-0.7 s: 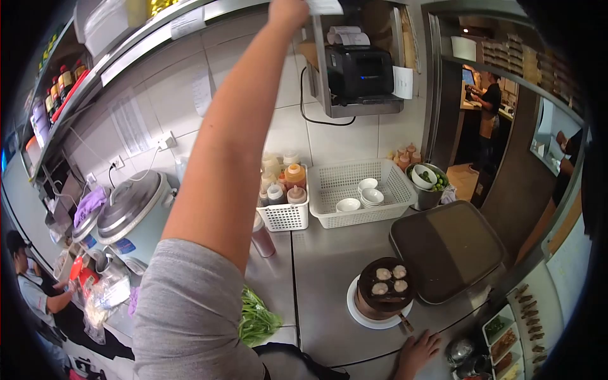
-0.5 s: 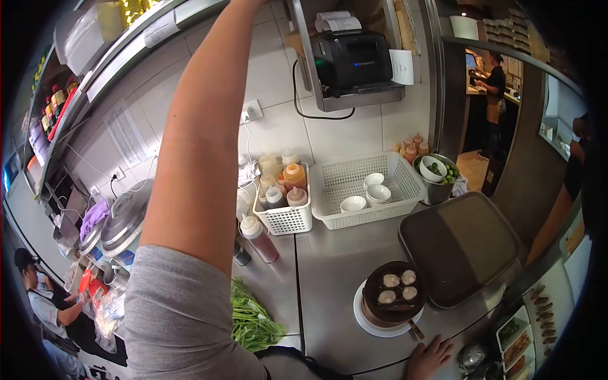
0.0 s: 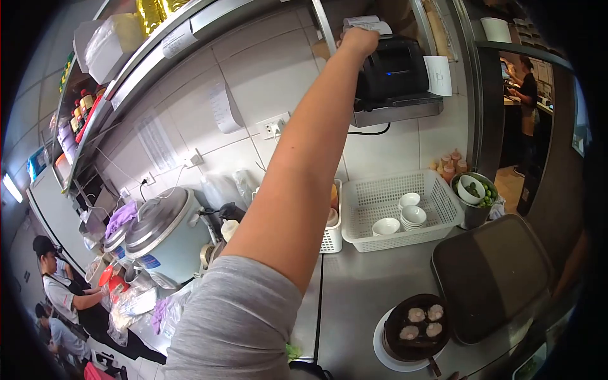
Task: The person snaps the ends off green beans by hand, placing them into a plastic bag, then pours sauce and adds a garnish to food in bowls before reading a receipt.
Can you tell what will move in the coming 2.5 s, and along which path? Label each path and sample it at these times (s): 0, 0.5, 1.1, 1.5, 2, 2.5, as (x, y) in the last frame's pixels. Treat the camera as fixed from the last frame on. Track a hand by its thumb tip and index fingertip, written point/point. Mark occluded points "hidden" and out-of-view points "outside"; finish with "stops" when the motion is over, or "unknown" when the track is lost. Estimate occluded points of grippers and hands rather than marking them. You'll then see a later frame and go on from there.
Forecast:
white printed paper receipt: (372, 28) (371, 7) (214, 253) (155, 296) (121, 305) (125, 308)
left hand: (371, 34)/(365, 33) (343, 8)/(355, 4) (207, 238)/(207, 224) (149, 293)/(159, 291) (111, 299)/(120, 293) (123, 301)/(124, 290)
right hand: (441, 378)/(460, 372) outside/(459, 375) (329, 354)/(328, 339) (162, 297)/(164, 293) (133, 310)/(136, 308) (139, 312)/(121, 301)

